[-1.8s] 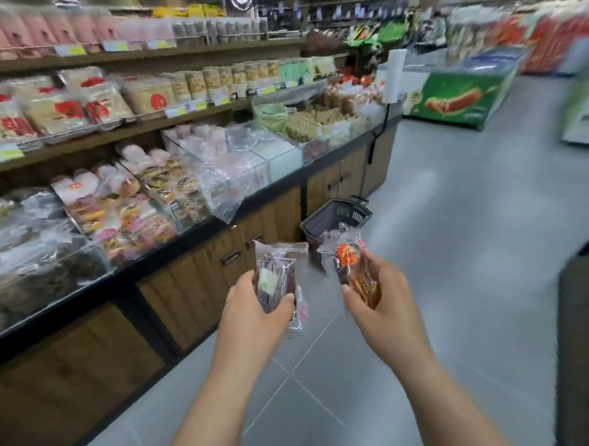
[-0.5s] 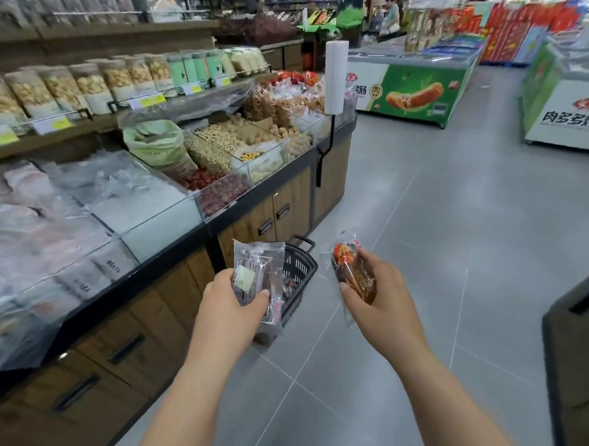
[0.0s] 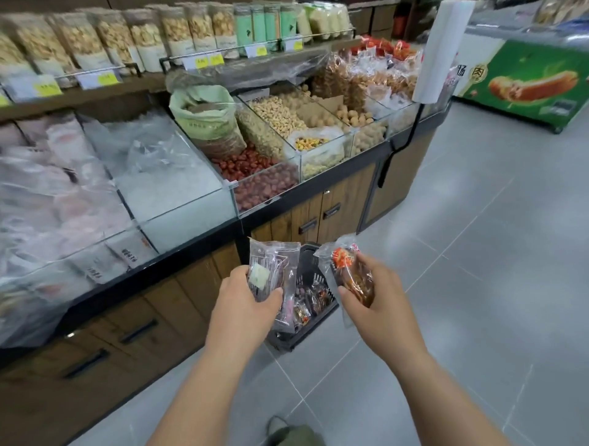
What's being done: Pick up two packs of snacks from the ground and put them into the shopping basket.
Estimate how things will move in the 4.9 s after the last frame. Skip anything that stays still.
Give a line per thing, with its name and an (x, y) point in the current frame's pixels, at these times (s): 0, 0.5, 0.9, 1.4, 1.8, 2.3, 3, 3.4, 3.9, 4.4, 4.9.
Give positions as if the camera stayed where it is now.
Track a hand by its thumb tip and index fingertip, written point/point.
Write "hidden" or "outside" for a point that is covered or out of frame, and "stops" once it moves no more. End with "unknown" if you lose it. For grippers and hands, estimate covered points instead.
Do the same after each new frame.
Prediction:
dark snack pack with pale sachet: (272, 279) (270, 205) (281, 218) (278, 273) (285, 309) (285, 289) hidden hidden hidden hidden hidden
brown snack pack with orange label: (351, 274) (320, 204) (319, 208) (304, 269) (300, 302) (299, 279) hidden hidden hidden hidden hidden
left hand: (279, 284)/(260, 266) (275, 220)/(262, 213) (284, 229)/(261, 227) (285, 279)/(268, 281) (290, 313)/(277, 315) (271, 270)/(262, 269) (255, 160)/(251, 159) (178, 163)/(177, 165) unknown
right hand: (338, 284)/(355, 246) (313, 214)/(323, 191) (315, 215)/(315, 200) (302, 274)/(305, 263) (298, 305)/(302, 295) (292, 265)/(290, 259) (275, 159)/(264, 153) (209, 144)/(190, 142) unknown

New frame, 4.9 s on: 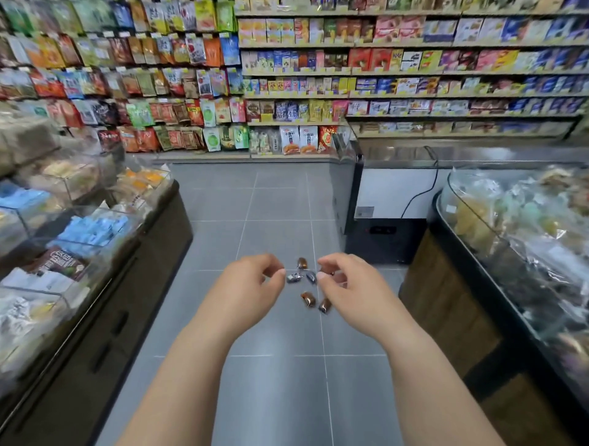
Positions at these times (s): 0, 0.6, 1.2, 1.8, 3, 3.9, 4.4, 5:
dark snack pack in clear wrapper: (294, 277) (294, 277) (294, 277) (294, 277) (294, 277) (300, 204) (306, 143) (327, 120)
dark snack pack with white print: (311, 277) (311, 277) (311, 277) (311, 277) (311, 277) (313, 203) (324, 143) (338, 129)
left hand: (283, 266)/(285, 270) (294, 188)/(295, 192) (301, 169)/(298, 168) (305, 177)/(303, 179) (293, 283)/(298, 274) (302, 206)/(298, 203) (308, 149)/(303, 142) (324, 130)/(324, 117)
right hand: (318, 270)/(313, 259) (319, 192)/(318, 188) (319, 169)/(322, 169) (322, 178)/(325, 175) (308, 280)/(311, 270) (309, 205)/(316, 198) (320, 144)/(331, 137) (331, 126)/(347, 126)

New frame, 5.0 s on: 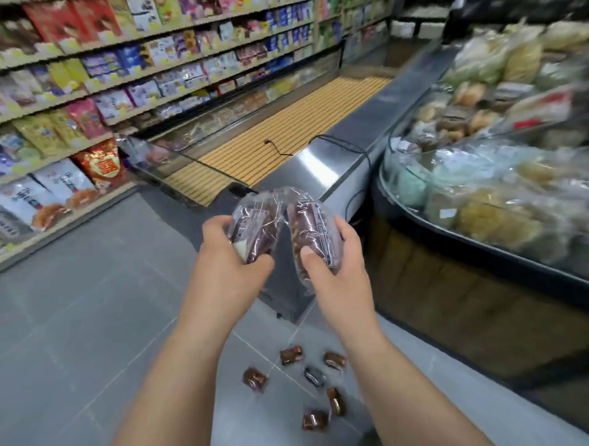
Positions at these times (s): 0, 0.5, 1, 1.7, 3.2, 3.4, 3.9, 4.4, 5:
dark snack pack in clear wrapper: (256, 226) outside hidden hidden hidden hidden hidden hidden outside
dark snack pack with white print: (313, 233) outside hidden hidden hidden hidden hidden hidden outside
left hand: (265, 256)/(236, 220) outside unknown
right hand: (302, 246)/(330, 211) outside unknown

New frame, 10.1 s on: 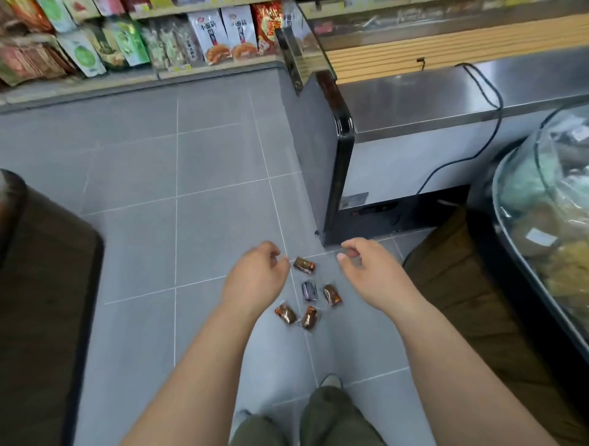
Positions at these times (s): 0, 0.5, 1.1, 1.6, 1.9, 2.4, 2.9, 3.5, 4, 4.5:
brown snack pack with orange label: (286, 314) (286, 314) (286, 314) (284, 309) (281, 301) (256, 240) (247, 149) (431, 231) hidden hidden
brown snack pack with orange label: (309, 318) (309, 318) (309, 318) (310, 315) (301, 309) (295, 243) (318, 170) (530, 344) hidden hidden
left hand: (283, 250)/(278, 247) (279, 257)/(274, 255) (285, 307)/(278, 304) (296, 310)/(281, 306) (286, 305)/(271, 297) (265, 247)/(250, 232) (260, 176)/(250, 137) (421, 267)/(443, 197) unknown
right hand: (340, 252)/(340, 241) (317, 266)/(326, 259) (305, 313)/(314, 307) (302, 316)/(316, 306) (295, 309)/(306, 296) (286, 246)/(305, 224) (305, 177)/(338, 129) (502, 326)/outside unknown

